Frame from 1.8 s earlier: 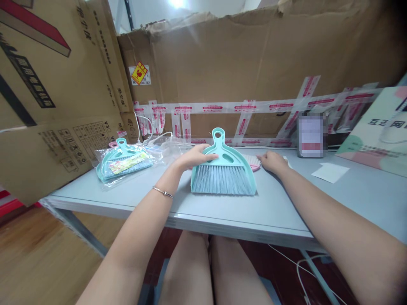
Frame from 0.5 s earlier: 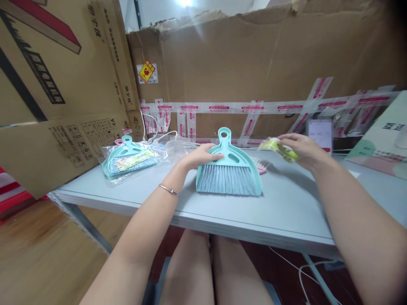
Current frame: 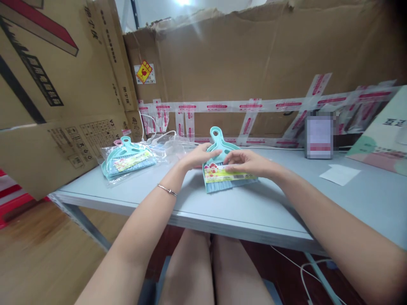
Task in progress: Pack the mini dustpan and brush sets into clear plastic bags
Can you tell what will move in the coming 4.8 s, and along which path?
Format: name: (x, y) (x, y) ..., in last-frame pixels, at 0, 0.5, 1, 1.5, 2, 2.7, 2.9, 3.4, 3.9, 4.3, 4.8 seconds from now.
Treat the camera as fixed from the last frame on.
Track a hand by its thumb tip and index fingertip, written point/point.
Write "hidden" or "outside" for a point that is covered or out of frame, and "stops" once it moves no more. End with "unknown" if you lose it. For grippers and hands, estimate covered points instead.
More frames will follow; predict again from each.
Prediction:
teal dustpan and brush set: (226, 164) (224, 164) (223, 152) (223, 154) (223, 156) (222, 159) (219, 161) (221, 164) (224, 150) (223, 149) (221, 147)
yellow-green label card: (226, 174) (225, 171) (226, 153) (226, 155) (227, 156) (226, 158) (224, 161) (221, 164) (227, 152) (228, 155) (229, 151)
clear plastic bag: (178, 152) (178, 152) (178, 152) (177, 152) (176, 149) (175, 144) (180, 143) (213, 138) (218, 135) stops
left hand: (222, 154)/(218, 155) (224, 163)/(218, 152) (219, 151)/(214, 140) (180, 152)/(171, 139) unknown
right hand: (223, 170)/(223, 166) (227, 165)/(229, 163) (236, 143)/(239, 141) (234, 151)/(234, 150) (234, 151)/(234, 150) (233, 153)/(233, 153) (231, 154)/(231, 154) (228, 158)/(228, 157) (234, 150)/(236, 150) (231, 150)/(232, 149) (235, 146)/(234, 144)

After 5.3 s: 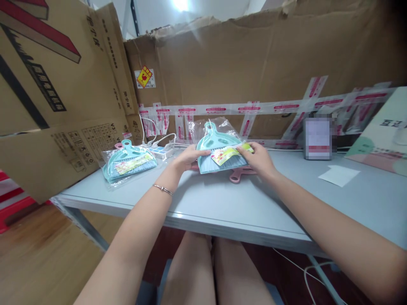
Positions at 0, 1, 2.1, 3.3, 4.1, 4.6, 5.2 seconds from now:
teal dustpan and brush set: (220, 150) (222, 153) (218, 152) (243, 191) (242, 188) (239, 186) (241, 190)
yellow-green label card: (228, 154) (227, 157) (222, 151) (248, 196) (253, 207) (244, 199) (241, 199)
clear plastic bag: (218, 141) (220, 145) (217, 147) (241, 189) (241, 188) (239, 187) (240, 192)
left hand: (214, 153)/(211, 150) (216, 159)/(214, 152) (207, 156)/(207, 155) (210, 191)/(207, 178) (214, 204)/(209, 186) (214, 205)/(214, 201) (225, 239)/(230, 216)

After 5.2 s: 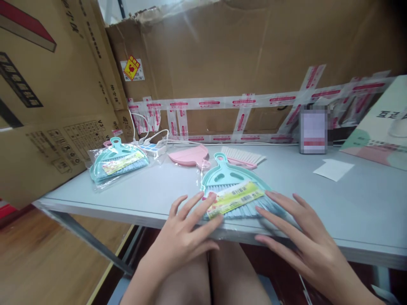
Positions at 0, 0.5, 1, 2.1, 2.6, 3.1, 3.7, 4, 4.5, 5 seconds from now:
teal dustpan and brush set: (233, 190) (237, 203) (224, 194) hidden hidden outside stops
yellow-green label card: (234, 199) (231, 203) (223, 201) hidden hidden hidden (402, 189) stops
clear plastic bag: (233, 191) (236, 204) (224, 196) hidden hidden hidden (390, 179) stops
pink dustpan: (190, 156) (190, 156) (190, 156) (190, 156) (190, 156) (190, 154) (200, 164) (185, 171) (208, 173) (224, 194)
pink brush with white bristles: (242, 158) (242, 158) (242, 158) (242, 158) (242, 158) (242, 158) (237, 160) (237, 162) (242, 161) (258, 149)
left hand: (216, 243)/(221, 219) (202, 227)/(211, 225) (195, 210)/(198, 212) (201, 217)/(198, 200) (202, 201)/(203, 186) (205, 186)/(206, 179) (188, 174)/(180, 175) (147, 157)/(133, 151) (196, 132)/(199, 131) (212, 156)/(215, 158)
right hand: (263, 231)/(256, 211) (294, 234)/(282, 234) (259, 210)/(260, 201) unknown

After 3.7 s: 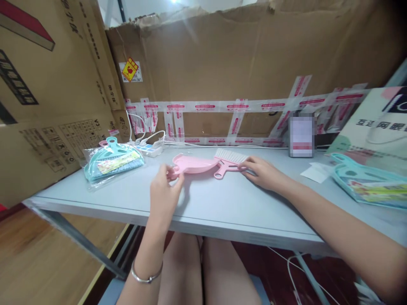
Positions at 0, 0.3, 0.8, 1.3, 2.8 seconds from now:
pink dustpan: (195, 164) (181, 171) (203, 174) (218, 194) (233, 201)
pink brush with white bristles: (230, 162) (231, 163) (235, 162) (249, 151) (214, 189)
left hand: (184, 174)/(176, 174) (144, 156)/(131, 150) (192, 134)/(195, 133) (207, 157)/(210, 159) (212, 155)/(207, 152)
right hand: (244, 171)/(239, 170) (244, 170)/(242, 171) (243, 170)/(239, 171) (263, 154)/(260, 154) (212, 167)/(220, 177)

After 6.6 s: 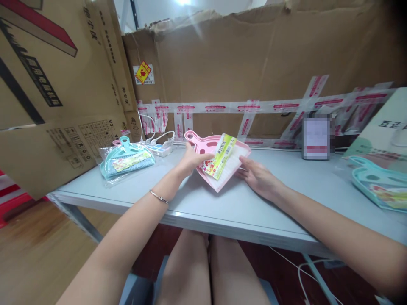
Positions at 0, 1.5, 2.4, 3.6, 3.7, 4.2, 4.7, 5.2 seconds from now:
pink dustpan: (216, 161) (263, 154) (248, 171) (232, 172) (233, 168) (243, 154) (245, 153) (236, 161)
pink brush with white bristles: (215, 156) (263, 151) (249, 166) (234, 169) (235, 164) (242, 152) (244, 150) (234, 160)
yellow-green label card: (220, 156) (270, 150) (255, 161) (235, 167) (239, 164) (250, 156) (250, 157) (236, 165)
clear plastic bag: hidden (210, 165) (208, 160) (212, 155) (219, 151) (234, 145) (238, 149) (237, 159)
left hand: (217, 157)/(198, 142) (194, 163)/(199, 165) (203, 166)/(204, 167) (225, 161)/(223, 164) (230, 166)/(227, 168) (234, 170)/(234, 175) (212, 148)/(215, 156) (229, 169)/(226, 168)
right hand: (237, 158)/(241, 153) (267, 154)/(269, 144) (258, 164)/(254, 157) (240, 166)/(236, 159) (242, 164)/(238, 156) (252, 158)/(253, 148) (253, 158)/(255, 147) (241, 165)/(237, 161)

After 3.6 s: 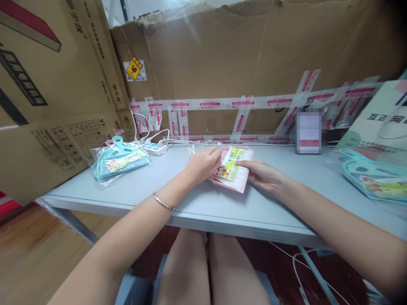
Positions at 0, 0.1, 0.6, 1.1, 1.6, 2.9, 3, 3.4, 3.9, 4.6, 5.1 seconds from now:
pink dustpan: (228, 169) (228, 165) (238, 151) (240, 150) (231, 158) (223, 189) (225, 194) (219, 187) (218, 185) (216, 184) (219, 163)
pink brush with white bristles: (229, 166) (230, 161) (236, 148) (238, 147) (229, 157) (219, 183) (220, 186) (216, 180) (214, 180) (213, 179) (217, 159)
yellow-green label card: (230, 164) (234, 161) (244, 153) (245, 153) (231, 162) (222, 193) (223, 198) (220, 195) (216, 195) (216, 195) (221, 167)
clear plastic bag: (207, 152) (214, 149) (228, 142) (232, 146) (232, 156) (224, 188) (225, 192) (221, 187) (219, 186) (218, 187) (223, 167)
left hand: (220, 159)/(219, 161) (225, 163)/(223, 165) (229, 167)/(229, 172) (207, 146)/(210, 154) (224, 166)/(222, 166) (206, 213)/(208, 215) (202, 212)/(204, 216) (197, 197)/(197, 195) (193, 194)/(194, 179) (204, 164)/(196, 163) (206, 144)/(200, 149)
right hand: (235, 163)/(231, 156) (237, 161)/(233, 153) (246, 155)/(248, 145) (248, 154)/(249, 143) (236, 162)/(231, 158) (262, 213)/(251, 213) (264, 216)/(254, 217) (251, 193)/(244, 184) (242, 211)/(229, 187) (249, 195)/(238, 187) (254, 164)/(253, 170)

